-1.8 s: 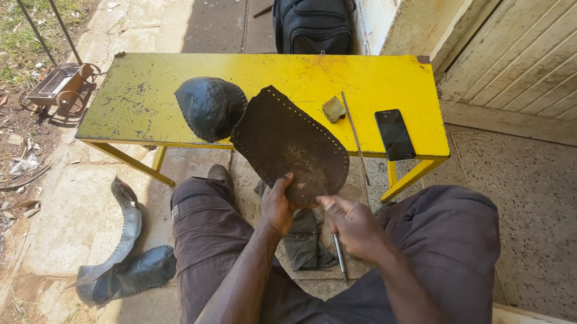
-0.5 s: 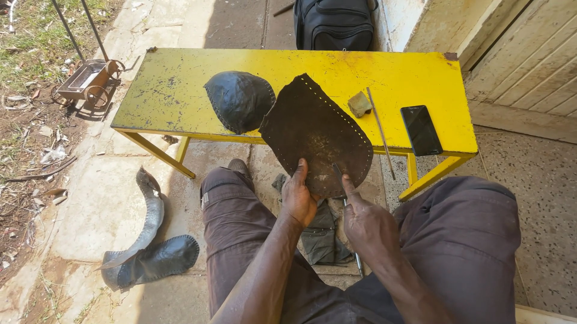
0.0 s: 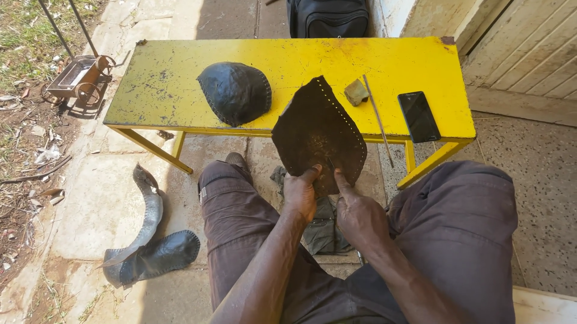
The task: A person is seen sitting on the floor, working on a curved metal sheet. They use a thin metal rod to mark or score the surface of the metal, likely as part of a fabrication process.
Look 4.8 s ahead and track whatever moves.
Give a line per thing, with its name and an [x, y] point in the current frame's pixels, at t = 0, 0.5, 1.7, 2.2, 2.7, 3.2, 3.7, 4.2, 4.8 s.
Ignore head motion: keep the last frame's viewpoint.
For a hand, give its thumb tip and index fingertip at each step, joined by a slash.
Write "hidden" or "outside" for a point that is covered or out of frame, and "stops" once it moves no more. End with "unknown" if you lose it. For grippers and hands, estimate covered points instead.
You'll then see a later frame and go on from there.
left hand: [318, 165]/[311, 162] [315, 167]/[309, 169] [301, 167]/[308, 165] [296, 171]/[314, 171] [303, 170]/[307, 173] [303, 167]/[307, 171] [302, 164]/[308, 168] [298, 167]/[307, 172] [296, 165]/[300, 172]
right hand: [346, 199]/[337, 171] [344, 204]/[337, 177] [351, 205]/[345, 178] [339, 214]/[337, 181] [340, 208]/[331, 175] [337, 201]/[327, 170] [336, 212]/[324, 179] [339, 219]/[325, 190] [343, 211]/[335, 182]

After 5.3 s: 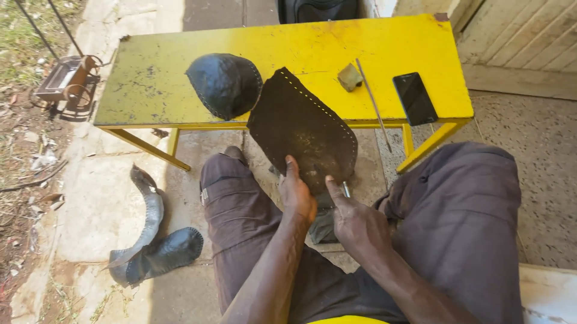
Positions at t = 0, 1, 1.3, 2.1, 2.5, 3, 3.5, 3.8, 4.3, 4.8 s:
curved brown perforated metal sheet: [302, 130] [305, 124] [302, 131] [311, 126] [312, 136] [315, 131] [327, 136] [352, 108] [332, 122] [321, 123]
long flat metal blade: hidden hidden hidden hidden hidden [337, 177] [399, 193] [395, 187] [389, 179] [363, 189]
left hand: [287, 158]/[294, 162] [289, 157]/[290, 161] [289, 151]/[281, 168] [295, 144]/[290, 158] [299, 148]/[290, 170] [295, 155]/[303, 155] [291, 150]/[308, 147] [258, 161]/[267, 159] [285, 161]/[279, 156] [304, 163]/[303, 163]
right hand: [341, 211]/[328, 179] [333, 195]/[323, 164] [334, 199]/[321, 169] [336, 192]/[321, 164] [342, 210]/[327, 179] [348, 193]/[333, 167] [377, 171]/[383, 169] [356, 174]/[363, 177] [376, 155]/[386, 158] [350, 168]/[359, 168]

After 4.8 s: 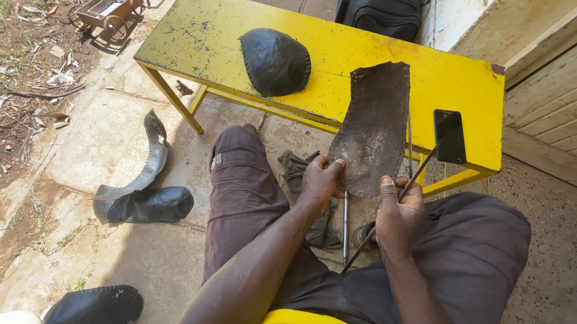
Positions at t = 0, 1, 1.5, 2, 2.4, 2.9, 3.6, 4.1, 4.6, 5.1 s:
curved brown perforated metal sheet: [372, 129] [389, 124] [394, 138] [395, 157] [348, 146] [320, 161] [337, 157] [337, 157] [343, 157] [345, 155]
long flat metal blade: [395, 202] [399, 205] [459, 220] [507, 233] [421, 253] [378, 220] [398, 223] [358, 186] stops
left hand: [341, 162]/[338, 162] [347, 167]/[333, 142] [352, 158]/[356, 163] [374, 189]/[375, 187] [336, 183]/[336, 181] [322, 194]/[316, 193] [334, 184]/[328, 187] [332, 187]/[329, 184] [337, 187]/[331, 181] [339, 185]/[332, 181]
right hand: [389, 179]/[398, 182] [398, 177]/[406, 181] [450, 180]/[452, 176] [515, 180]/[482, 177] [418, 234]/[425, 193] [368, 215]/[366, 189] [376, 207]/[360, 183] [366, 207]/[363, 183] [364, 214]/[367, 191] [364, 212]/[365, 187]

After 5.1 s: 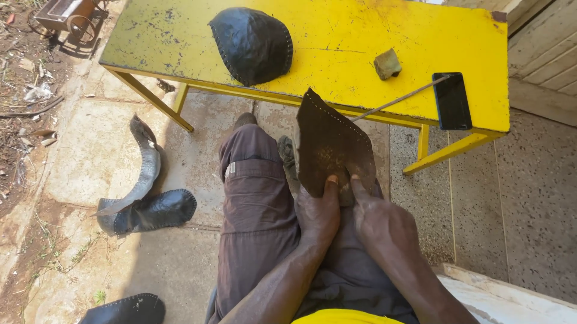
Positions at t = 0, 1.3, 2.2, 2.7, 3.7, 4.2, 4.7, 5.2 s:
curved brown perforated metal sheet: [334, 147] [337, 148] [337, 148] [341, 152] [338, 154] [336, 154] [342, 157] [346, 152]
long flat metal blade: [351, 178] [349, 180] [374, 186] [376, 180] [374, 190] [369, 171] [372, 188] [367, 183]
right hand: [362, 205]/[360, 178] [365, 205]/[358, 179] [390, 217]/[378, 184] [387, 213]/[381, 182] [391, 222]/[374, 196] [383, 196]/[369, 172] [385, 223]/[379, 193] [377, 217]/[374, 185]

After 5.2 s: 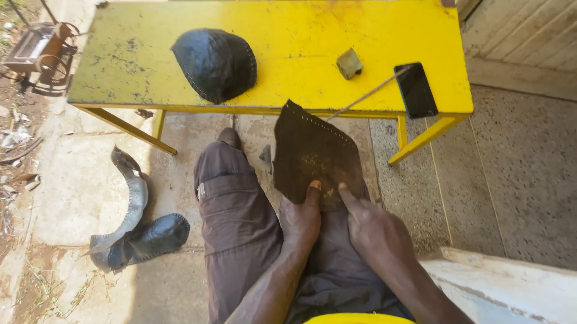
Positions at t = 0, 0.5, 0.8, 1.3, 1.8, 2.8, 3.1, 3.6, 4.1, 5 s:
long flat metal blade: [341, 184] hidden hidden hidden [342, 186] [348, 195] [352, 193] [348, 187] [345, 182] hidden
right hand: [355, 217]/[348, 186] [349, 200]/[342, 173] [344, 197]/[337, 170] [362, 216]/[347, 186] [362, 221]/[350, 189] [362, 222]/[348, 194] [367, 221]/[352, 196] [367, 203]/[352, 178] [363, 205]/[347, 182] [347, 199]/[340, 174]

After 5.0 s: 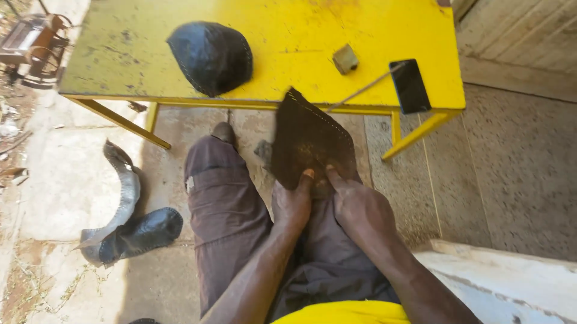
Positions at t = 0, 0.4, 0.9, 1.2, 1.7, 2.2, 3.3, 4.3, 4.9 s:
curved brown perforated metal sheet: [312, 144] [307, 145] [307, 145] [305, 144] [306, 151] [315, 147] [325, 144] [318, 139] [314, 137]
long flat metal blade: hidden hidden hidden hidden [350, 198] [410, 212] [421, 193] [415, 201] [413, 199]
left hand: [308, 175]/[301, 172] [305, 175]/[298, 171] [312, 175]/[299, 170] [308, 173]/[296, 168] [305, 182]/[300, 177] [312, 179]/[311, 169] [279, 168]/[276, 155] [288, 177]/[281, 158] [282, 171]/[277, 154]
right hand: [340, 193]/[333, 169] [349, 213]/[338, 182] [350, 191]/[335, 171] [354, 188]/[339, 168] [362, 215]/[350, 191] [389, 179]/[389, 171] [403, 169]/[408, 167] [391, 174]/[399, 164] [385, 178]/[393, 170]

